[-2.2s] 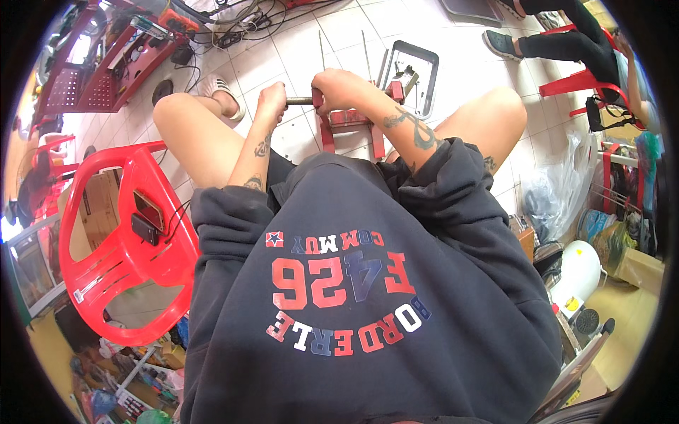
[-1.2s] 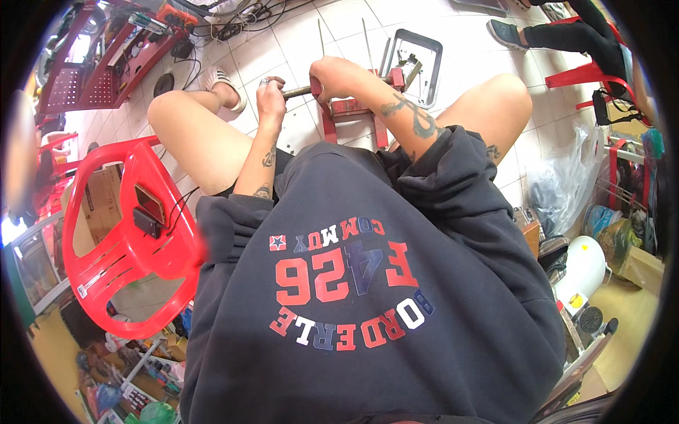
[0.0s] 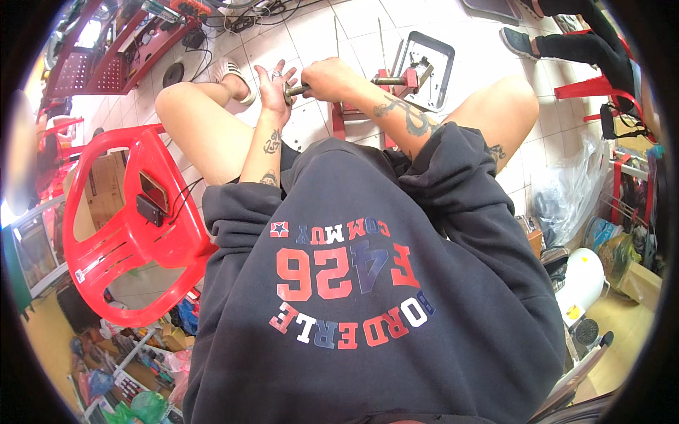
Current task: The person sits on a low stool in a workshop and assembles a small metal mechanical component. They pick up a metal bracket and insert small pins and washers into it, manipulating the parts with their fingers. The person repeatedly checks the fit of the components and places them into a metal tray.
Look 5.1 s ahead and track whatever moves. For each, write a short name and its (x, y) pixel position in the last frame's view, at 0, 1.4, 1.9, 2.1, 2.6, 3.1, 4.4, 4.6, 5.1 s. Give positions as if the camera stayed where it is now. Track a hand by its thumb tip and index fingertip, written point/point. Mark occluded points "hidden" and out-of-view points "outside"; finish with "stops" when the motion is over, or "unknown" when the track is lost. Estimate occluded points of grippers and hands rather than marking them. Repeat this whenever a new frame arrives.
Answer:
left hand: (259, 64)/(284, 65) (285, 77)/(296, 81) (281, 76)/(293, 75) (276, 70)/(289, 83) (252, 64)/(279, 70) (251, 73)/(277, 79) (247, 65)/(272, 62) (247, 69)/(269, 70) (241, 66)/(261, 66)
right hand: (308, 96)/(314, 87) (310, 93)/(319, 84) (302, 92)/(310, 73) (300, 90)/(314, 74) (294, 61)/(309, 70) (278, 73)/(294, 82) (283, 53)/(290, 57) (276, 64)/(287, 77) (277, 70)/(293, 84)

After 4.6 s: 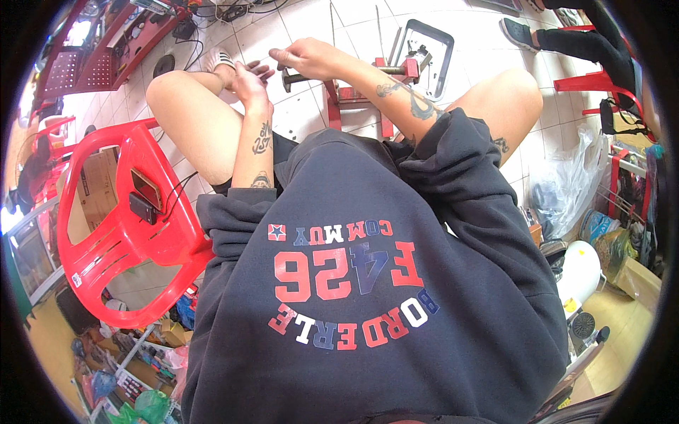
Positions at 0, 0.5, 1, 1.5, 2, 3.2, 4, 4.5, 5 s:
left hand: (238, 61)/(261, 61) (232, 58)/(253, 57) (232, 57)/(259, 55) (249, 52)/(275, 51) (253, 54)/(275, 54) (257, 49)/(284, 53) (248, 47)/(273, 49) (269, 57)/(290, 66) (266, 62)/(287, 70)
right hand: (269, 55)/(280, 67) (270, 61)/(287, 75) (274, 65)/(291, 70) (280, 48)/(293, 56) (283, 29)/(289, 50) (282, 39)/(294, 52) (283, 34)/(293, 45) (278, 35)/(283, 65) (275, 47)/(289, 71)

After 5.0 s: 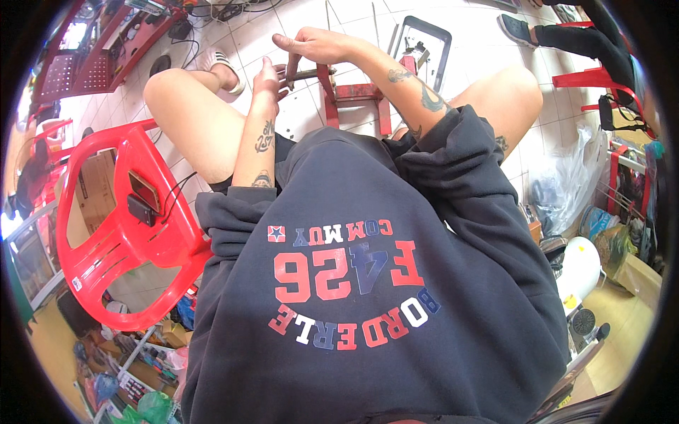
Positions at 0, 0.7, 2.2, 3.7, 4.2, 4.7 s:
left hand: (265, 59)/(286, 66) (267, 54)/(291, 63) (244, 49)/(266, 50) (254, 43)/(284, 47) (272, 44)/(299, 55) (278, 48)/(308, 67)
right hand: (273, 44)/(287, 67) (273, 37)/(282, 59) (277, 61)/(296, 66) (289, 35)/(309, 49) (283, 31)/(295, 49) (274, 49)/(309, 63)

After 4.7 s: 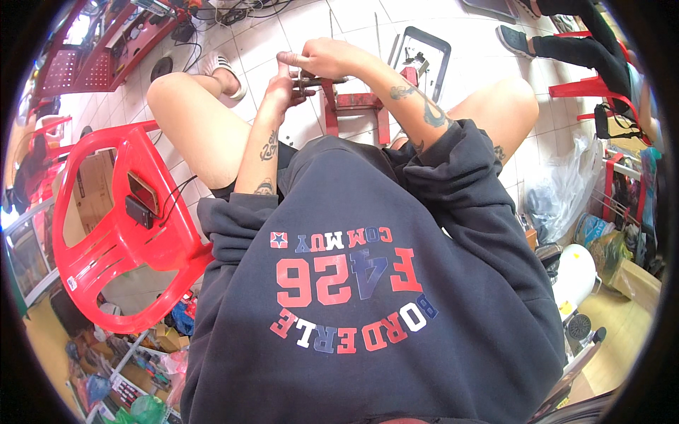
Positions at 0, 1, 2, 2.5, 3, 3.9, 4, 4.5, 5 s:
left hand: (281, 57)/(309, 77) (286, 66)/(297, 79) (254, 46)/(288, 48) (277, 48)/(304, 63) (302, 63)/(315, 86) (281, 47)/(301, 61) (261, 51)/(278, 64) (269, 48)/(289, 64) (263, 47)/(282, 64)
right hand: (278, 58)/(311, 72) (337, 76)/(341, 76) (345, 75)/(343, 72) (332, 52)/(332, 58) outside/(332, 39) (347, 89)/(349, 85) (341, 95)/(341, 95) (343, 89)/(342, 85) (333, 78)/(338, 72)

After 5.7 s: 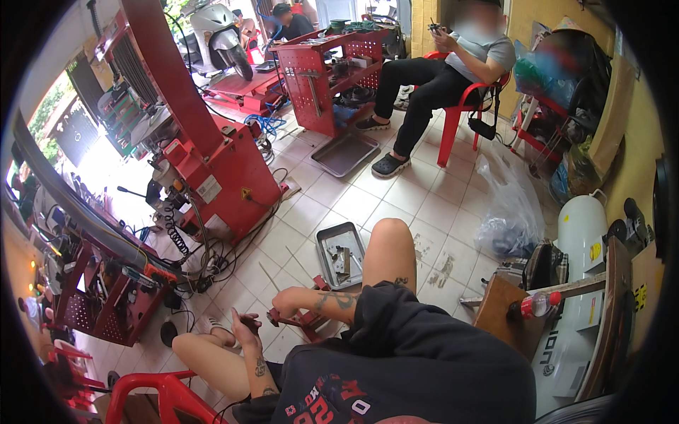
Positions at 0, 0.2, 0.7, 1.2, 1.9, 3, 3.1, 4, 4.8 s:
red metal truing stand: (310, 320) (310, 320) (310, 320) (310, 320) (310, 320) (310, 320) (310, 320) (310, 320) (313, 305)
threaded spindle with knob: (275, 316) (271, 321) (278, 315) (280, 314) (277, 315) (278, 319) (278, 317) (250, 269) (250, 269)
left hand: (228, 312)/(250, 313) (248, 313)/(266, 318) (249, 307)/(266, 317) (271, 313)/(272, 311) (278, 325)/(270, 313) (266, 315)/(273, 318) (265, 313)/(272, 316) (249, 315)/(247, 303) (308, 297)/(296, 305)
right hand: (286, 316)/(289, 315) (287, 326)/(290, 325) (294, 321)/(296, 317) (295, 312)/(293, 307) (287, 311)/(290, 307) (295, 315)/(290, 307) (293, 312)/(287, 304) (345, 266)/(349, 265) (333, 264)/(338, 261)

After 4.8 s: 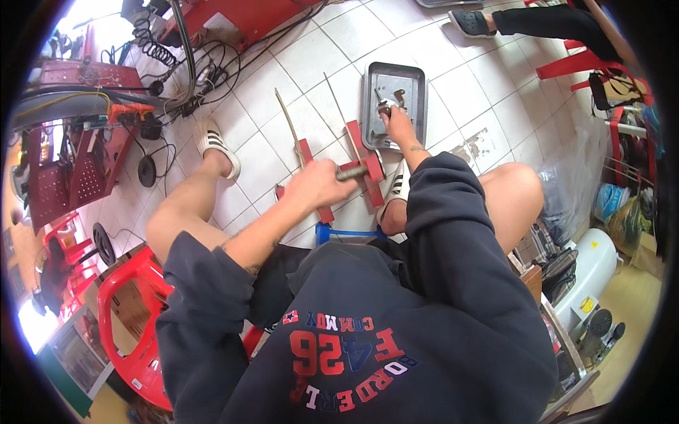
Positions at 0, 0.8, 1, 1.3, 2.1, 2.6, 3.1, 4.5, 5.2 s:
red metal truing stand: (345, 178) (309, 123) (308, 125) (291, 109) stops
U-shaped metal bracket: (390, 106) (469, 76) (481, 85) (487, 123) (312, 101) (330, 115) (327, 112) (339, 107) (358, 100)
T-shaped slotted metal plate: hidden (389, 109) (389, 109) (389, 109) (389, 109) (389, 109) (389, 109) (391, 111) (419, 71)
left hand: (350, 184)/(327, 186) (309, 111)/(299, 102) (313, 110)/(304, 92) (422, 205)/(436, 109) (318, 87)/(327, 96) (333, 90)/(336, 89) (324, 86)/(333, 90) (329, 73)/(348, 88) (336, 76)/(353, 81)
right hand: (382, 115)/(391, 113) (494, 68)/(486, 76) (523, 101)/(522, 103) (526, 161)/(529, 138) (415, 124)/(425, 120) (384, 126)/(392, 121) (390, 125)/(391, 124) (391, 116)/(403, 110) (426, 67)/(429, 80)

